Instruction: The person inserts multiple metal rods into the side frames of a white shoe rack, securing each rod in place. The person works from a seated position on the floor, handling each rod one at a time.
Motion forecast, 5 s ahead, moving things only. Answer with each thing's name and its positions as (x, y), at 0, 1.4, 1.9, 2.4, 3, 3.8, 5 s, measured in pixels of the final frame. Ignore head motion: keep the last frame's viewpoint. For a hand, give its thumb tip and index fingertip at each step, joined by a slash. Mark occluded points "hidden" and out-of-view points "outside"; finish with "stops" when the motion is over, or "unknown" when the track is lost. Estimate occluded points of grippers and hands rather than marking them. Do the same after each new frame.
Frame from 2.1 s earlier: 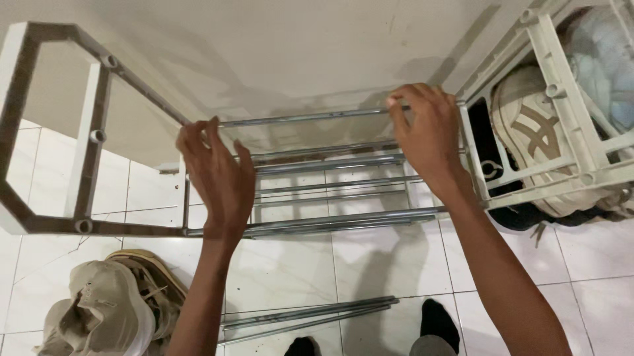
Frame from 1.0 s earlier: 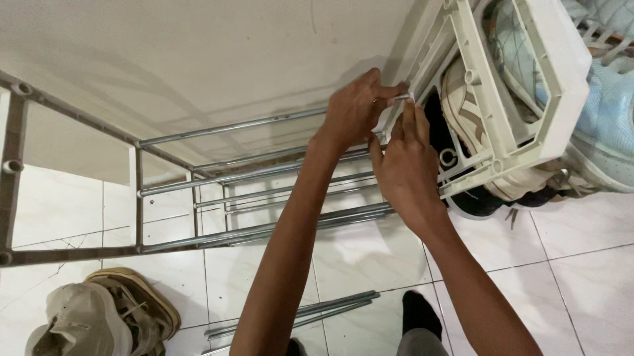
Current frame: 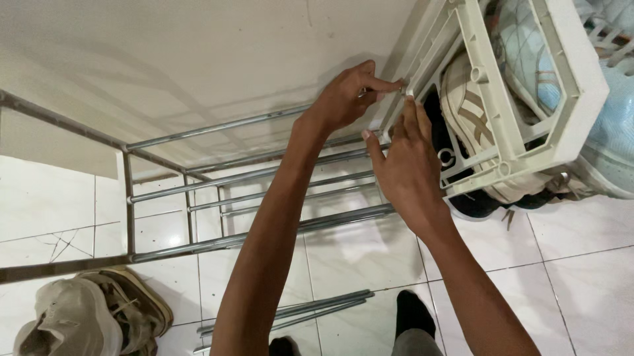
white shoe rack with metal rails: (282, 172) (280, 174) (282, 174) (283, 177) (282, 178) (294, 162) (294, 162)
left hand: (384, 98)/(404, 86) (374, 97)/(355, 95) (362, 111)/(352, 100) (358, 108)/(334, 105) (362, 108)/(337, 111) (302, 209)/(274, 147) (271, 272)/(269, 264)
right hand: (367, 134)/(403, 118) (368, 129)/(414, 93) (365, 127)/(418, 93) (365, 129)/(415, 96) (367, 125)/(409, 92) (318, 187)/(340, 141) (294, 278)/(295, 272)

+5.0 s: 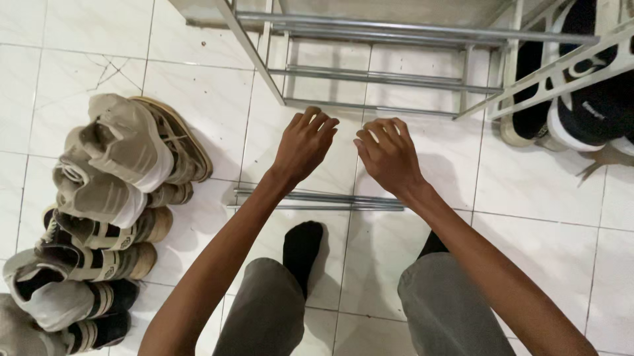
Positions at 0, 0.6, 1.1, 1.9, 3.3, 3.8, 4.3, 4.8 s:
silver metal rod: (319, 196) (319, 196) (327, 187) (349, 107) (484, 3) outside (545, 2) outside
white shoe rack with metal rails: (381, 49) (381, 49) (381, 49) (381, 49) (381, 49) (381, 49) (381, 49) outside
left hand: (334, 132)/(335, 123) (321, 190)/(319, 180) (316, 185)/(319, 178) (347, 113)/(348, 107) outside outside outside outside
right hand: (357, 142)/(361, 136) (355, 193)/(359, 184) (359, 186)/(361, 183) (373, 117)/(382, 110) (498, 26)/(512, 6) (473, 17)/outside (493, 4)/outside outside

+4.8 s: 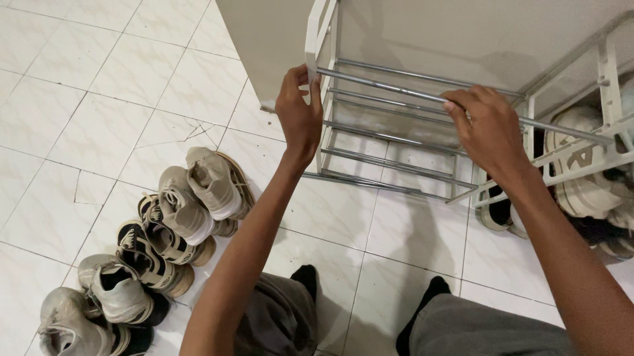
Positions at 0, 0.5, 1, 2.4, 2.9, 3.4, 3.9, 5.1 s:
silver metal rod: (464, 105) (461, 104) (460, 104) (476, 106) (464, 104) (457, 102) (436, 95) (420, 90)
left hand: (317, 77)/(310, 69) (315, 75)/(310, 72) (316, 78)/(312, 76) (319, 78)/(312, 74) (323, 84)/(310, 75) (343, 82)/(330, 56) (476, 111)/(489, 99) (543, 120)/(562, 115)
right hand: (446, 107)/(445, 102) (443, 104)/(442, 105) (427, 106)/(432, 99) (426, 100)/(433, 97) (423, 98)/(425, 97) (428, 95)/(431, 95) (536, 107)/(544, 109) (556, 125)/(576, 105)

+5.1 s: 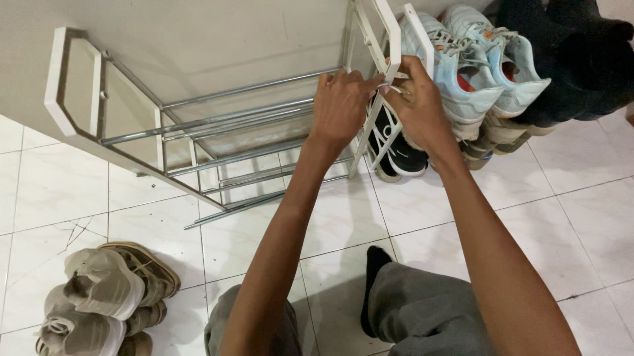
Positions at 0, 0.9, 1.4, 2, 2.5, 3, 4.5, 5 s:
silver metal rod: (246, 111) (246, 112) (243, 114) (243, 113) (247, 112) (244, 115) (276, 92) hidden
white shoe rack with metal rails: (260, 127) (259, 128) (259, 130) (258, 129) (260, 127) (259, 128) (284, 168) (284, 168)
left hand: (369, 89)/(382, 77) (367, 91)/(384, 80) (370, 91)/(384, 79) (373, 92)/(381, 79) (354, 98)/(343, 87) (355, 93)/(345, 87) (224, 198)/(219, 199) (232, 226)/(233, 213)
right hand: (381, 90)/(387, 65) (390, 89)/(390, 71) (392, 88)/(388, 69) (392, 87)/(391, 68) (391, 86)/(398, 75) (380, 100)/(389, 78) (261, 199)/(268, 198) (266, 220)/(269, 215)

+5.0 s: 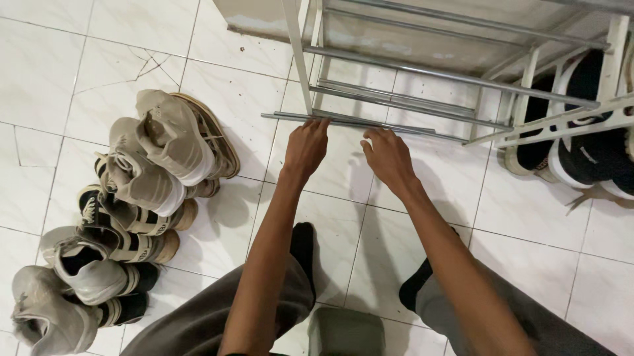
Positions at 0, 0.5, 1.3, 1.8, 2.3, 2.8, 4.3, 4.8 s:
silver metal rod: (355, 121) (355, 121) (351, 132) (355, 148) (361, 162) (360, 161) (468, 128) (622, 75)
silver metal rod: (343, 124) (343, 124) (337, 132) (342, 148) (347, 161) stops
left hand: (321, 132)/(327, 118) (319, 143)/(322, 128) (323, 146)/(327, 134) (323, 155)/(328, 149) (332, 164)/(334, 161) (334, 164)/(335, 159) (399, 117)/(395, 107) (423, 54)/(453, 16)
right hand: (364, 142)/(367, 137) (350, 149)/(352, 135) (342, 148)/(345, 135) (347, 158)/(348, 150) (351, 168)/(352, 164) (353, 165)/(352, 161) (436, 124)/(439, 107) (537, 71)/(543, 44)

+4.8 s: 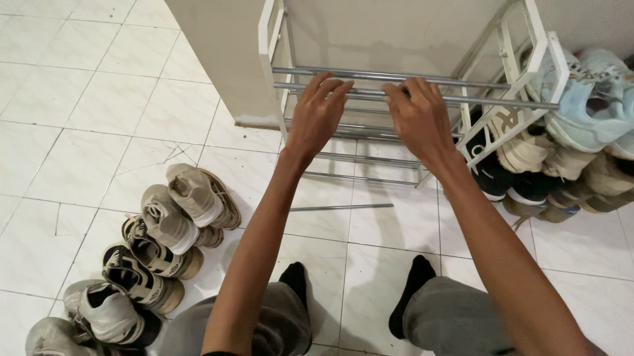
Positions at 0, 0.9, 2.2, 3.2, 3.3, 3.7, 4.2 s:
silver metal rod: (414, 96) (422, 53) (423, 56) (422, 59) (424, 60) stops
left hand: (344, 99)/(350, 83) (276, 47)/(277, 36) (265, 69)/(259, 56) (275, 69)/(276, 54) (288, 70)/(289, 57) (304, 75)/(290, 59) (293, 77)/(265, 44)
right hand: (388, 100)/(386, 89) (382, 55)/(383, 45) (373, 54)/(379, 55) (371, 55)/(378, 56) (372, 54)/(377, 55) (360, 57)/(378, 60) (359, 58)/(373, 60)

